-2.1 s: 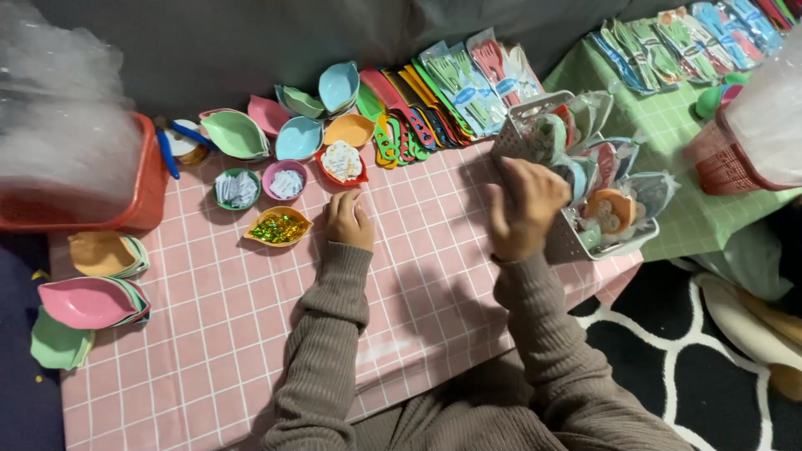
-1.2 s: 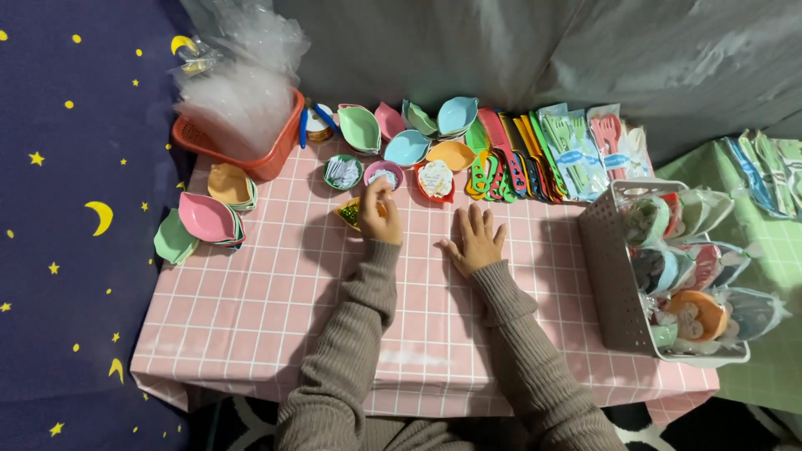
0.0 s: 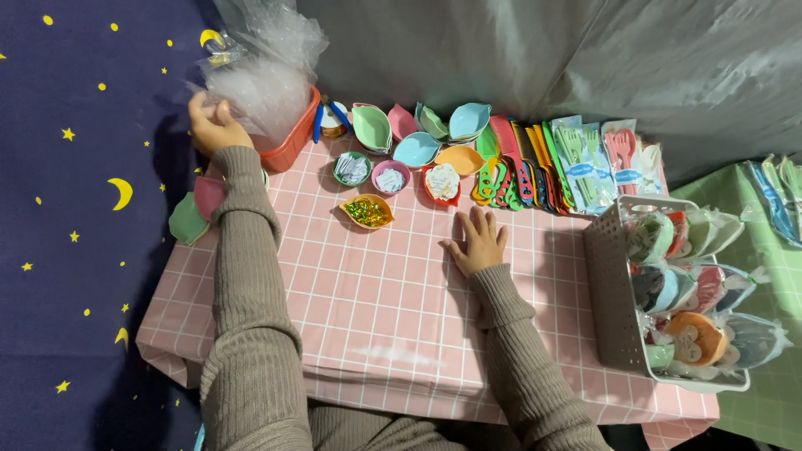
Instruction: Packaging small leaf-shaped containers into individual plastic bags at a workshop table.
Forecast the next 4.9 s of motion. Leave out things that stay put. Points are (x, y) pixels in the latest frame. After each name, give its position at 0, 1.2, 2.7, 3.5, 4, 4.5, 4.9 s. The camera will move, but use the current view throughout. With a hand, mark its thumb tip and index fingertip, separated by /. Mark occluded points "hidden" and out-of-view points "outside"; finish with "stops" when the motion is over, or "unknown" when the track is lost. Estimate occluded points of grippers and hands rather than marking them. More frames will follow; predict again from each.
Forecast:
clear plastic bag: hidden (435, 241) (435, 269) (435, 275) (451, 275) stops
left hand: (224, 101)/(202, 91) (416, 219)/(411, 204) (440, 229)/(433, 234) (443, 237)/(426, 244) (432, 229)/(433, 226) (208, 217)/(213, 204) (194, 245)/(196, 239)
right hand: (442, 240)/(459, 212) (436, 244)/(436, 225) (439, 241)/(444, 238) (438, 244)/(442, 250) (454, 233)/(457, 239) (457, 224)/(458, 232) (457, 224)/(457, 232)

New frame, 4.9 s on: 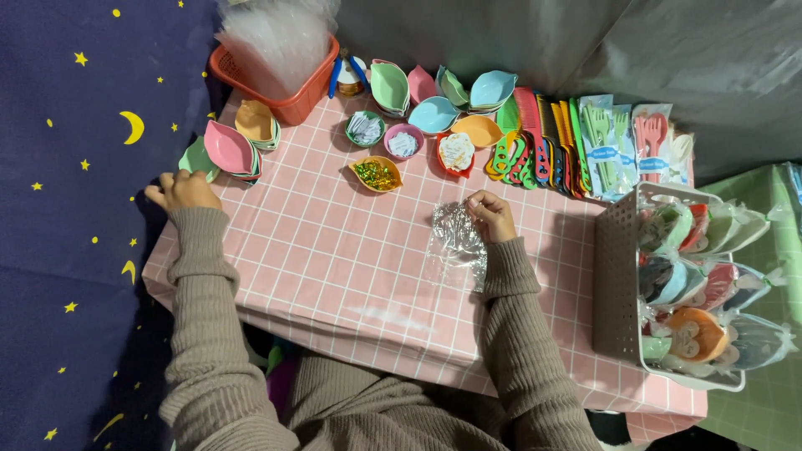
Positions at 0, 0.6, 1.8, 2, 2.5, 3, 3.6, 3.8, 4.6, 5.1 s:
clear plastic bag: (459, 244) (459, 246) (459, 247) (460, 247) (461, 252) (453, 252) (442, 254) (444, 253) (449, 238) (451, 235)
mint green leaf-shaped dish: (198, 160) (220, 186) (469, 197) (470, 197) (478, 200) (486, 200) (477, 206) (476, 206) (466, 199) (457, 199)
left hand: (204, 191)/(206, 185) (239, 212)/(238, 207) (449, 205)/(444, 179) (451, 214)/(453, 181) (449, 223)/(457, 209) (447, 216)/(454, 217) (449, 213)/(453, 198) (454, 213)/(456, 189) (455, 203)/(454, 177) (450, 197)/(450, 178)
right hand: (468, 197)/(467, 205) (465, 198)/(463, 205) (461, 196)/(464, 198) (467, 192)/(466, 196) (483, 186)/(474, 196) (504, 199)/(496, 195) (493, 199)/(487, 199) (492, 198)/(485, 199) (464, 207)/(480, 171) (461, 214)/(475, 176)

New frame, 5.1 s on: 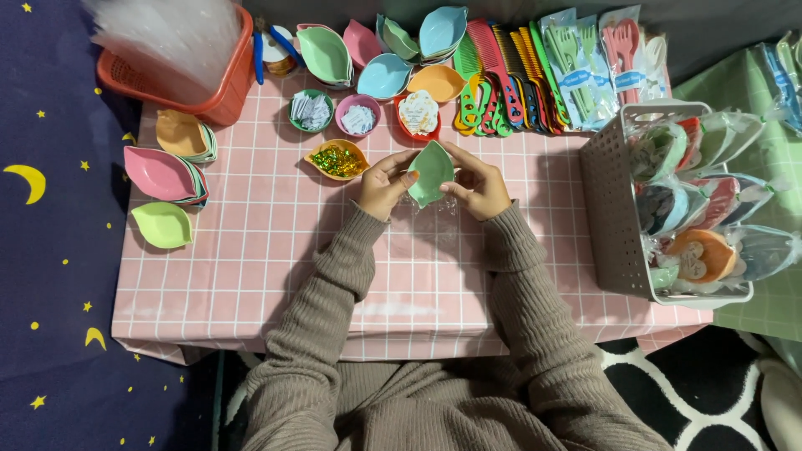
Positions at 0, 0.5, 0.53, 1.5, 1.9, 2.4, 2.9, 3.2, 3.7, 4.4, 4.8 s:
white heart-shaped paper tag: hidden hidden hidden hidden hidden hidden (421, 103) (424, 98) (421, 132) (422, 168) (426, 176)
right hand: (437, 187)/(443, 141) (440, 179)/(445, 139) (440, 178)/(446, 139) (450, 158)/(443, 150) (460, 138)/(459, 132) (426, 112)/(425, 96) (428, 114)/(430, 105) (434, 99)/(435, 97) (429, 127)/(432, 124) (420, 138)/(419, 129) (448, 133)/(433, 125)

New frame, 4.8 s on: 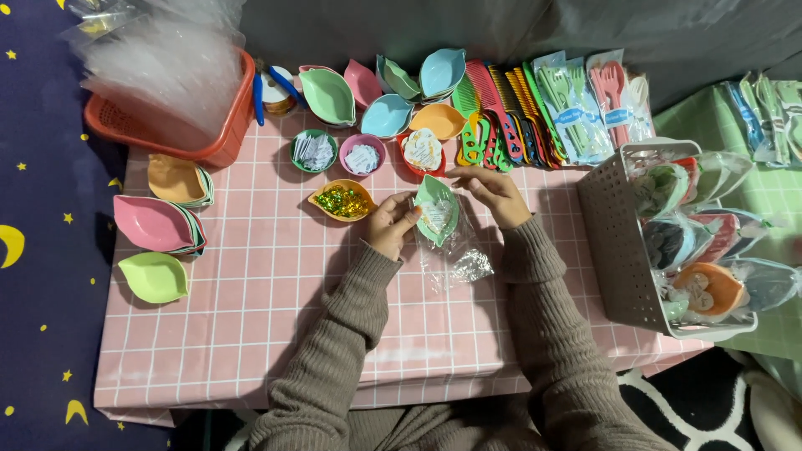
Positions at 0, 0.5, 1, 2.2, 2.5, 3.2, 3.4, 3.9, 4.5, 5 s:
clear plastic bag: (451, 249) (455, 260) (458, 264) (432, 255) (429, 252) (434, 247) (433, 243) (433, 239) (434, 255) (432, 255)
mint green leaf-shaped dish: (436, 210) (444, 223) (447, 233) (435, 264) (430, 262) (430, 257) (431, 252) (433, 244) (434, 261) (432, 260)
white heart-shaped paper tag: (436, 215) (446, 226) (447, 237) (434, 265) (429, 262) (431, 259) (431, 252) (433, 244) (434, 259) (431, 257)
left hand: (421, 204)/(414, 189) (433, 214)/(427, 201) (425, 220)/(420, 219) (427, 210)/(417, 213) (425, 203)/(417, 198) (440, 223)/(434, 197) (437, 219)/(429, 194) (431, 214)/(422, 194) (440, 224)/(437, 221) (433, 220)/(432, 217)
right hand: (464, 178)/(447, 169) (465, 215)/(452, 180) (467, 221)/(461, 207) (440, 222)/(446, 217) (442, 217)/(446, 212) (462, 201)/(469, 188) (464, 201)/(472, 168) (447, 203)/(437, 203) (444, 211)/(443, 232) (440, 222)/(424, 211)

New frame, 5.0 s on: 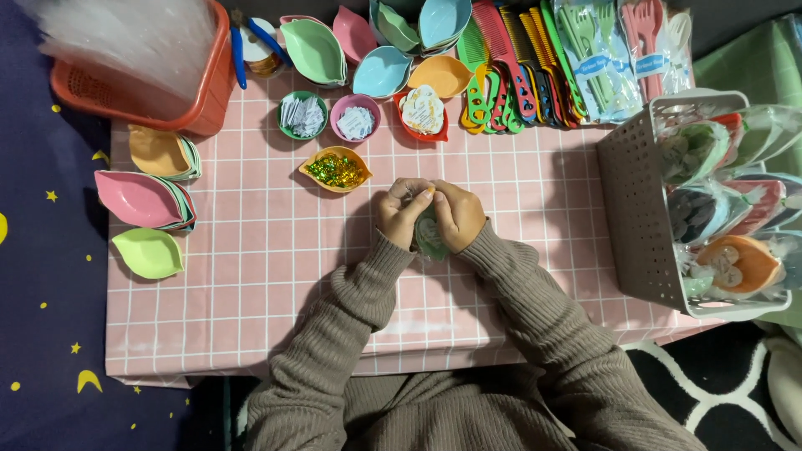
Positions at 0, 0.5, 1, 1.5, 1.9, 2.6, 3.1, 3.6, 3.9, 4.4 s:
clear plastic bag: (430, 228) (427, 230) (432, 230) (428, 233) (431, 232) (438, 236) (436, 235) (433, 234) (440, 235) (443, 247)
mint green leaf-shaped dish: (430, 233) (429, 234) (432, 235) (428, 236) (431, 235) (439, 241) (435, 240) (433, 237) (442, 239) (445, 251)
left hand: (432, 190)/(430, 186) (418, 178)/(421, 170) (434, 187)/(431, 188) (435, 187)/(432, 189) (432, 197)/(440, 189) (428, 193)/(434, 184) (428, 191)/(426, 185) (429, 192)/(428, 179) (427, 190)/(434, 177) (435, 195)/(433, 189)
right hand: (437, 193)/(422, 180) (432, 195)/(424, 193) (433, 195)/(426, 191) (431, 200)/(424, 195) (434, 195)/(428, 198) (438, 194)/(436, 205) (434, 197)/(433, 206) (425, 206)/(426, 197) (425, 206)/(430, 194) (422, 218)/(419, 210)

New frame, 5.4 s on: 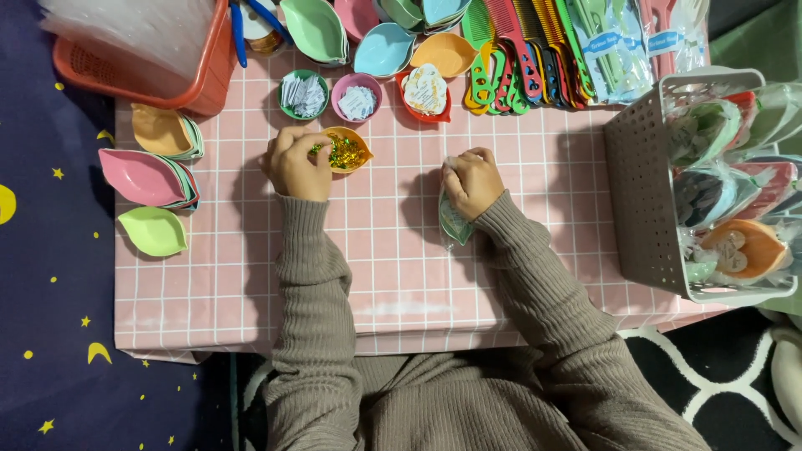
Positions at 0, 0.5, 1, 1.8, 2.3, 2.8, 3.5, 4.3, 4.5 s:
shiny gold-green twist tie: hidden hidden hidden hidden hidden (336, 153) (375, 155) (420, 171) (421, 169)
left hand: (329, 150)/(327, 145) (327, 161)/(332, 145) (334, 159)/(333, 154) (328, 152)/(328, 149) (332, 154)/(331, 150) (332, 156)/(332, 149) (378, 159)/(392, 142) (424, 173)/(429, 152) (422, 172)/(422, 150)
right hand: (446, 171)/(448, 181) (444, 173)/(444, 183) (442, 177)/(442, 184) (441, 180)/(442, 185) (441, 181)/(443, 185) (442, 181)/(442, 186) (438, 178)/(430, 173) stops

